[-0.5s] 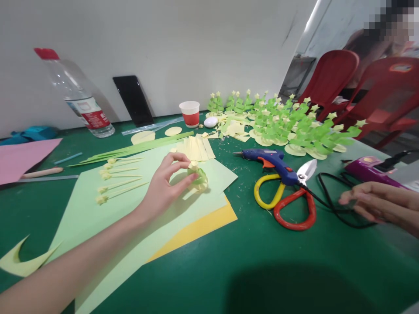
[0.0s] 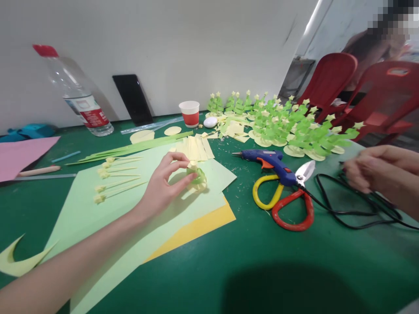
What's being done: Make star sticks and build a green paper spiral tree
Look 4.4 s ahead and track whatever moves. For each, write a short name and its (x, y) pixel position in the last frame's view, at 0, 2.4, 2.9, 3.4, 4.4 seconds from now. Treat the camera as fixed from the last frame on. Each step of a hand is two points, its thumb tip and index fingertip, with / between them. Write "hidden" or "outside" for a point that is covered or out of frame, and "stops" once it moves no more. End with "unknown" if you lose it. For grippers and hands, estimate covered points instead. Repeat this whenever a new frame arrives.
black power cord: (344, 212) (325, 208) stops
right hand: (343, 152)/(346, 175) (202, 139)/(203, 137) (189, 148)/(189, 145) unknown

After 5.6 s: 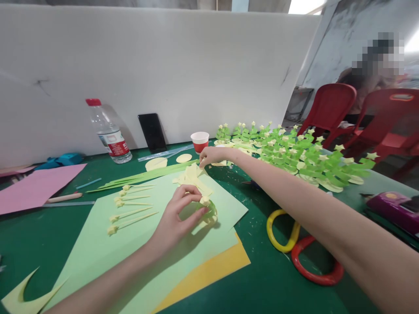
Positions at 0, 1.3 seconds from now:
right hand: (200, 168)/(200, 166) (205, 158)/(207, 155)

